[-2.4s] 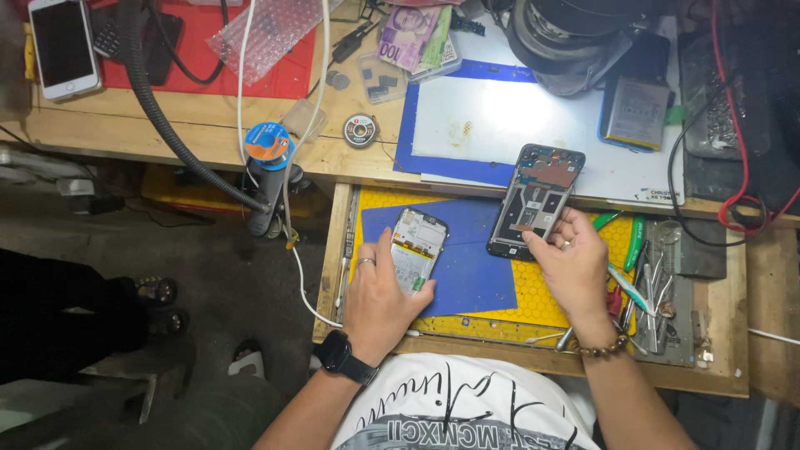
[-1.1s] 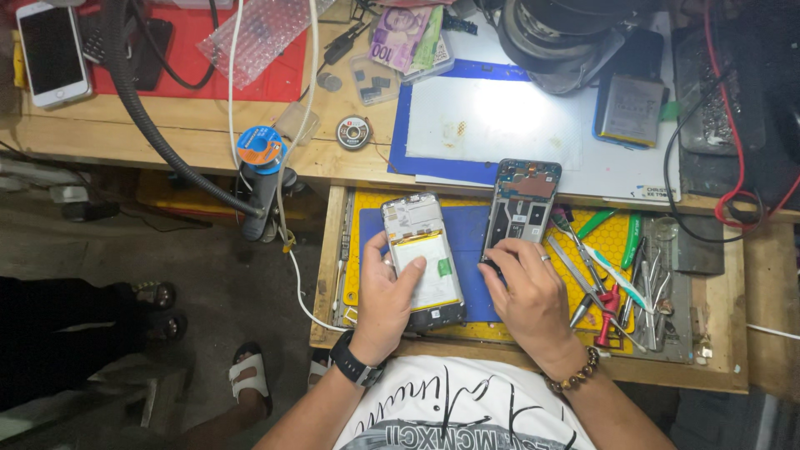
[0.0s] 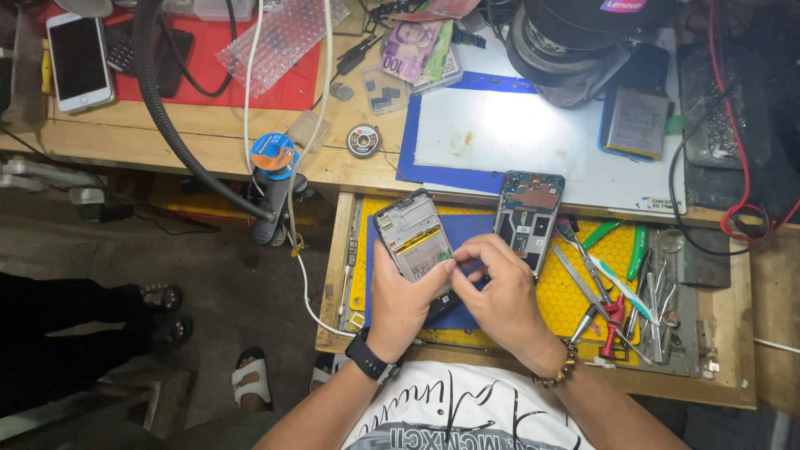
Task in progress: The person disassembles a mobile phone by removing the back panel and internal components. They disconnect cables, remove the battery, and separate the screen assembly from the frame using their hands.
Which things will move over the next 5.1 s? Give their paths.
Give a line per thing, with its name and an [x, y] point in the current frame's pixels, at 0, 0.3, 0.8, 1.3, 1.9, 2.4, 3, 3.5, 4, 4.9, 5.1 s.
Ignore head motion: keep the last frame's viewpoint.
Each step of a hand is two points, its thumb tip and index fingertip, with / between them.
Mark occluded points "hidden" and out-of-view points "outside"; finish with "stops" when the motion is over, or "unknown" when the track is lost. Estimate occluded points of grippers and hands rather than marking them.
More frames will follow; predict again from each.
phone frame with battery: [420, 250] [424, 248] [429, 252] [409, 242] [419, 243] [439, 243] [460, 221] [480, 232] [488, 231] stops
left hand: [446, 263]/[415, 233] [442, 264]/[417, 230] [444, 271]/[426, 245] [429, 258]/[407, 230] [433, 258]/[417, 220] [431, 254]/[429, 220] [425, 270]/[423, 231] [432, 269]/[433, 237] [442, 285]/[444, 241] [447, 286]/[446, 241] [448, 288]/[447, 240]
right hand: [453, 268]/[459, 257] [452, 261]/[460, 253] [454, 259]/[464, 254] [449, 263]/[456, 250] [456, 260]/[461, 254] [465, 267]/[457, 239] [479, 256]/[477, 235] [451, 269]/[467, 228] [452, 275]/[473, 227] stops

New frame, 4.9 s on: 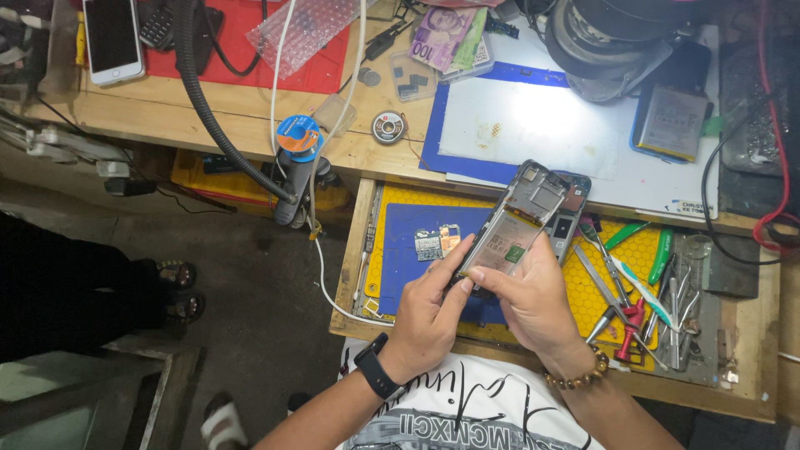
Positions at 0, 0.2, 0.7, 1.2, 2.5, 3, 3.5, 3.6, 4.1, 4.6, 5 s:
phone frame with battery: [515, 225] [514, 225] [510, 227] [509, 228] [499, 219] [490, 220] [491, 221] [488, 223] [484, 220] [479, 213] [480, 207]
left hand: [465, 282]/[468, 237] [467, 284]/[468, 236] [465, 286]/[465, 238] [462, 287]/[463, 238] [440, 265]/[441, 248] [438, 260]/[429, 264] [426, 267]/[433, 248] [424, 267]/[432, 247] [430, 255]/[425, 254] [431, 249]/[424, 255] [423, 252]/[415, 257]
right hand: [477, 273]/[498, 222] [476, 273]/[498, 223] [471, 274]/[493, 223] [467, 273]/[490, 223] [480, 256]/[494, 212] [469, 258]/[485, 215] [470, 256]/[488, 216] [467, 257]/[486, 218] [463, 256]/[481, 217] [462, 246]/[478, 208] [466, 242]/[484, 203]

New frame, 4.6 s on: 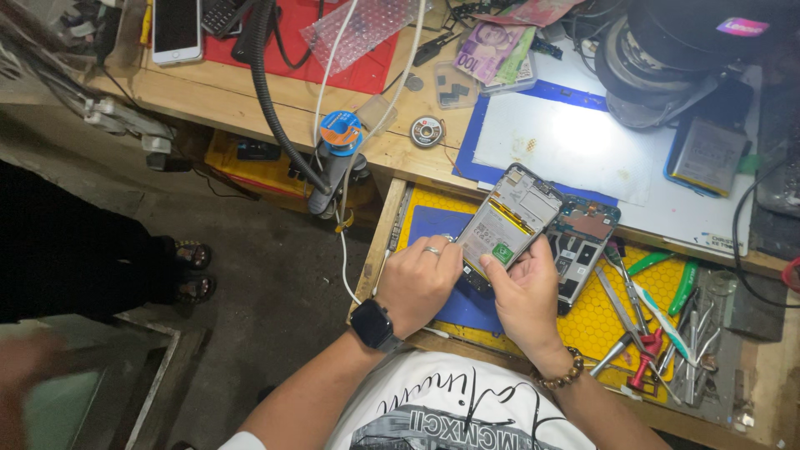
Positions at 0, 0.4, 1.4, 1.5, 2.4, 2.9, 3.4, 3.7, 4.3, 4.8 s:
phone frame with battery: [506, 226] [509, 220] [502, 215] [504, 215] [525, 238] [517, 240] [515, 240] [517, 241] [508, 243] [511, 245]
left hand: [456, 255]/[450, 260] [448, 256]/[440, 260] [444, 260]/[431, 262] [440, 258]/[432, 262] [473, 256]/[466, 260] [475, 256]/[471, 243] [474, 249]/[471, 248] [476, 251]/[473, 245] [470, 247]/[466, 245] [478, 249]/[474, 246]
right hand: [485, 257]/[505, 222] [489, 253]/[511, 217] [491, 240]/[511, 208] [491, 241]/[512, 208] [499, 266]/[522, 233] [497, 271]/[515, 234] [494, 272]/[510, 238] [492, 274]/[509, 237] [489, 275]/[503, 244] [488, 280]/[504, 251]

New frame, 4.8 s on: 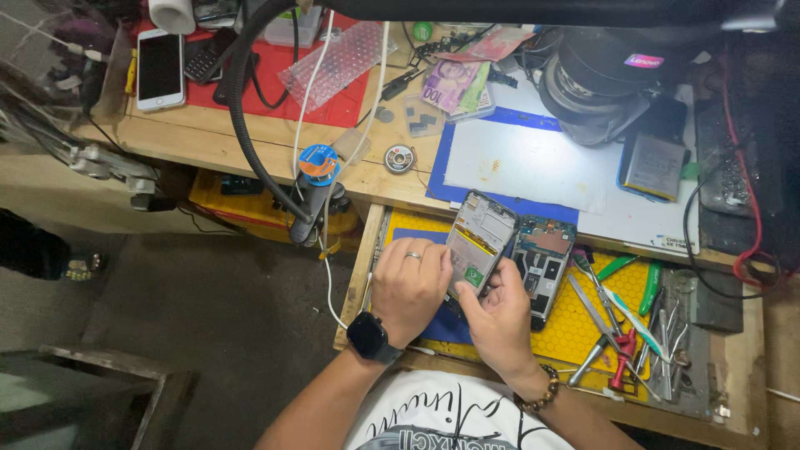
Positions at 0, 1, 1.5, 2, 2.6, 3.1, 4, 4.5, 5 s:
phone frame with battery: [476, 250] [474, 254] [477, 253] [475, 253] [467, 251] [460, 248] [444, 258] stops
left hand: [446, 255]/[441, 253] [441, 249]/[435, 249] [446, 268]/[434, 257] [435, 256]/[433, 258] [436, 265]/[434, 257] [446, 257]/[449, 244] [425, 266]/[461, 226] [423, 264]/[463, 231] [428, 270]/[455, 231]
right hand: [460, 285]/[472, 256] [460, 286]/[470, 258] [469, 283]/[479, 252] [469, 285]/[477, 250] [474, 284]/[475, 242] [484, 279]/[477, 245] [477, 288]/[478, 257] [480, 286]/[475, 263] [468, 289]/[480, 271]

